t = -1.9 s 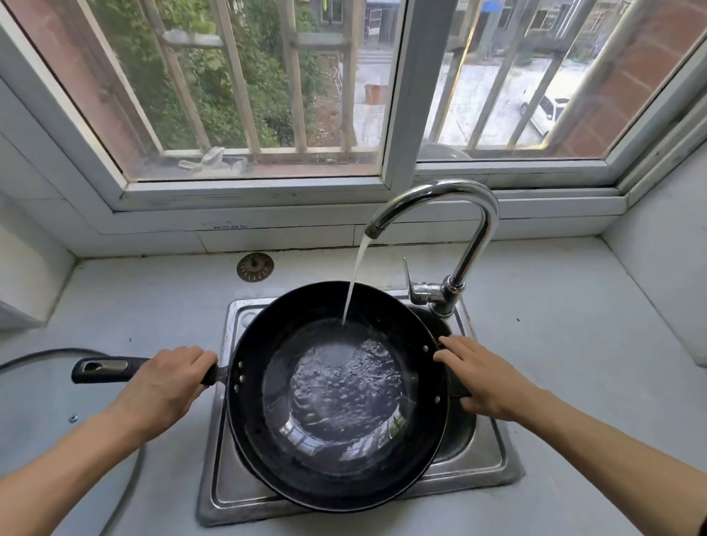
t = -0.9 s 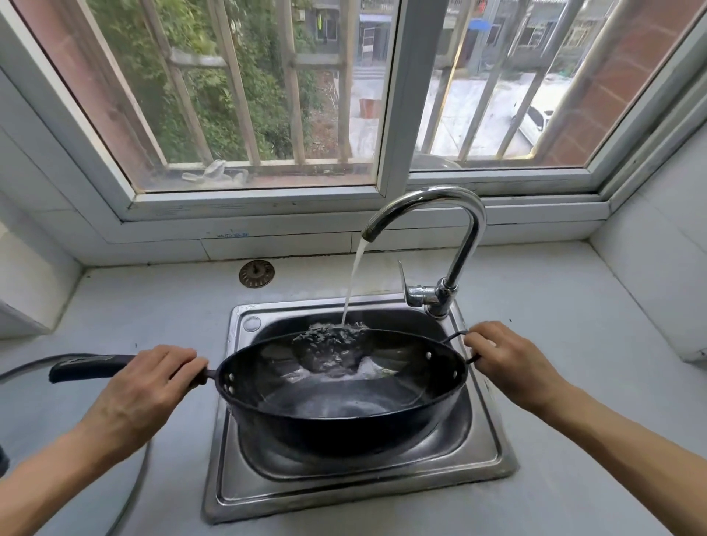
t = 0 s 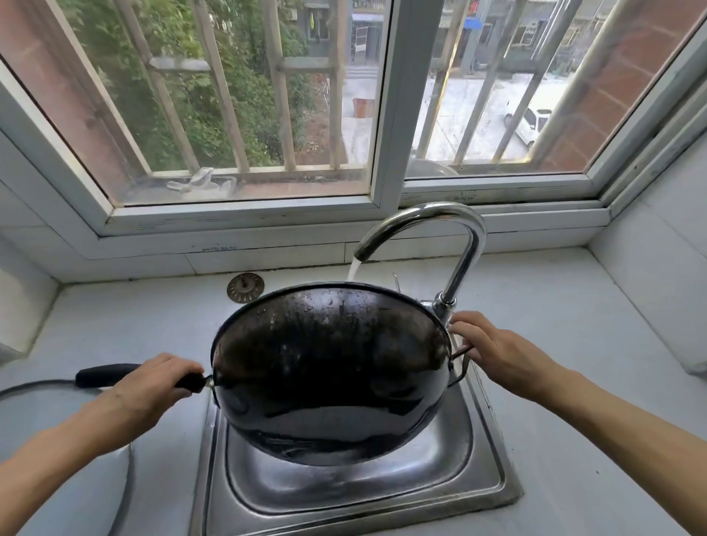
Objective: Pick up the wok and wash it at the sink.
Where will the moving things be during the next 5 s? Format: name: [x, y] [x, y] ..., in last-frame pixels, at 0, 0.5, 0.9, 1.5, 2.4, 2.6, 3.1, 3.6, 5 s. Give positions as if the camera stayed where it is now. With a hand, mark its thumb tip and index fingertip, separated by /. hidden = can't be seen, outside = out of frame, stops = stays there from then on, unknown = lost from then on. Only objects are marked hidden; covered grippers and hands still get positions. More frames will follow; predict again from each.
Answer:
black wok with long handle: [331, 372] [332, 361] [341, 355] [365, 353] [389, 350] [397, 350] [363, 352] [301, 355] [320, 438]
left hand: [181, 394]/[198, 381] [194, 381]/[205, 375] [202, 369]/[215, 361] [231, 350]/[242, 341] [257, 330]/[269, 323] [267, 329]/[278, 322] [227, 354]/[237, 346] [152, 380]/[163, 371] [155, 429]/[165, 409]
right hand: [474, 353]/[448, 325] [468, 339]/[436, 311] [471, 344]/[443, 310] [491, 361]/[466, 325] [506, 374]/[491, 339] [520, 374]/[501, 341] [494, 354]/[467, 321] [432, 336]/[405, 307] [485, 392]/[458, 378]

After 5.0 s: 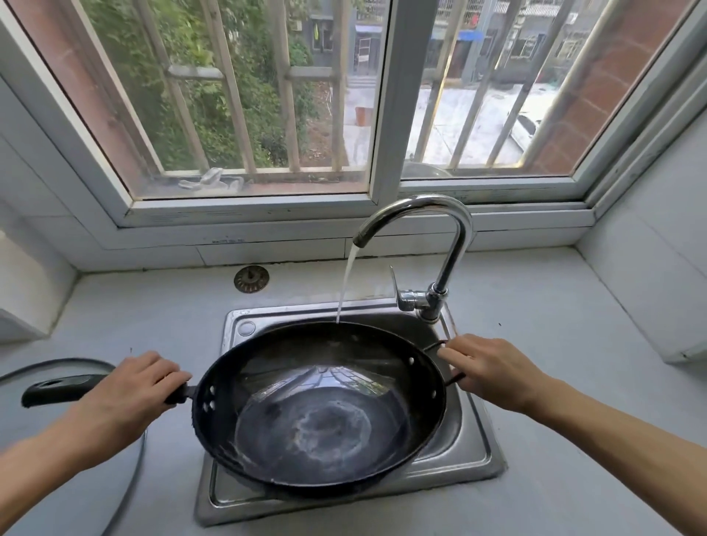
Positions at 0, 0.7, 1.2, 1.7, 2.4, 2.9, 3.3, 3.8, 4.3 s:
black wok with long handle: [320, 408] [323, 387] [331, 395] [330, 401] stops
left hand: [171, 396]/[180, 380] [182, 379]/[194, 367] [191, 390]/[204, 377] [192, 396]/[204, 384] [194, 415]/[205, 394] [193, 417]/[204, 401] [196, 414]/[206, 399] [196, 418]/[207, 400] [202, 407]/[211, 388]
right hand: [471, 370]/[447, 357] [467, 379]/[441, 354] [470, 390]/[444, 365] [467, 398]/[443, 376] [438, 387]/[431, 360] [402, 328]/[401, 296] [379, 307]/[385, 273] [387, 290]/[394, 271] [424, 383]/[408, 324]

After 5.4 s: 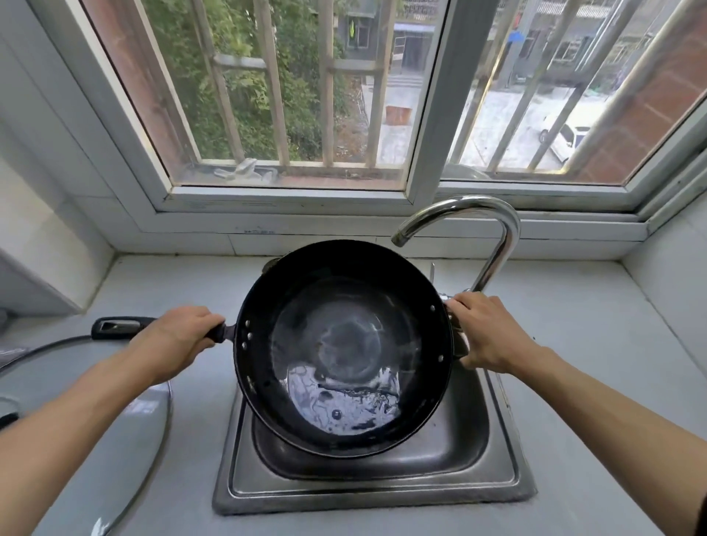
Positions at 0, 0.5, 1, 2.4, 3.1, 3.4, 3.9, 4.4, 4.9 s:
black wok with long handle: [344, 348] [342, 324] [339, 347] [353, 310] [349, 301] [348, 291] [347, 285] [372, 293] [583, 405]
left hand: [210, 342]/[215, 332] [205, 340]/[213, 323] [205, 374]/[210, 354] [163, 349]/[155, 345] [142, 340]/[135, 332] [151, 337]/[144, 327] [147, 336]/[143, 318] [168, 313]/[173, 287] [310, 318]/[342, 305]
right hand: [457, 364]/[446, 313] [457, 352]/[447, 300] [462, 372]/[447, 331] [529, 344]/[538, 286] [531, 344]/[551, 266] [543, 339]/[549, 256] [540, 337]/[547, 240] [590, 355]/[586, 239] outside

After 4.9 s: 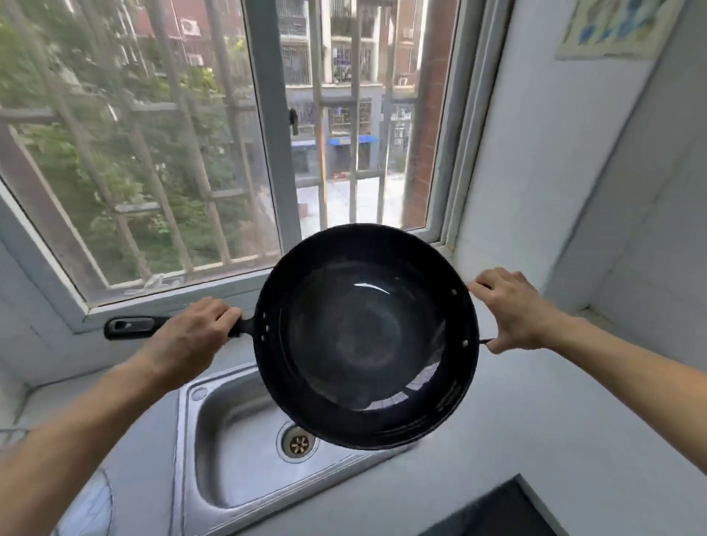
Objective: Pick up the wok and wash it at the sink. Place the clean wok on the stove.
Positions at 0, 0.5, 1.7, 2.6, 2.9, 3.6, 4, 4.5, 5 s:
black wok with long handle: [366, 336] [567, 412] hidden hidden hidden hidden hidden hidden hidden
left hand: [212, 342]/[229, 327] [400, 358]/[417, 347] unknown
right hand: [492, 353]/[468, 293] outside unknown

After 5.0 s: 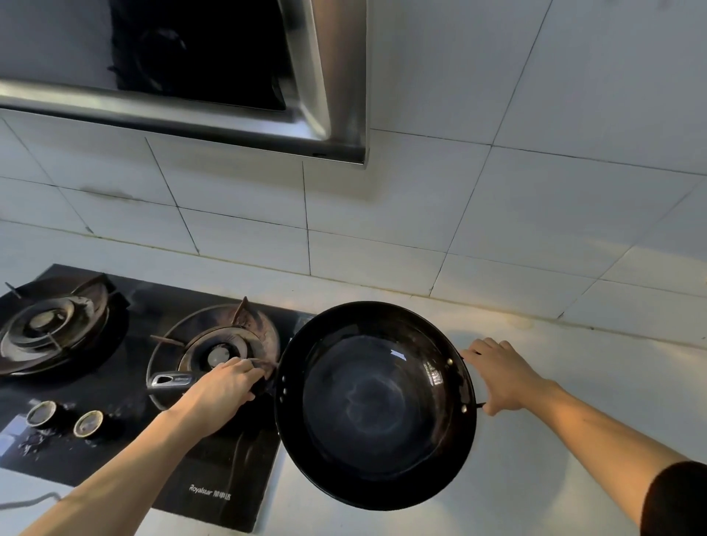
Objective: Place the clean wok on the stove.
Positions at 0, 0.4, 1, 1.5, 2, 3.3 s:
black wok with long handle: [376, 404] [375, 383] [373, 380] [381, 383] [379, 404] [390, 428]
left hand: [255, 395]/[267, 369] [260, 374]/[272, 358] [259, 418]/[266, 390] [317, 522]/[313, 482] outside outside/[374, 530]
right hand: [483, 411]/[460, 360] [476, 387]/[455, 342] [470, 362]/[453, 332] [427, 448]/[424, 405] [438, 477]/[445, 440] [437, 530]/[446, 480]

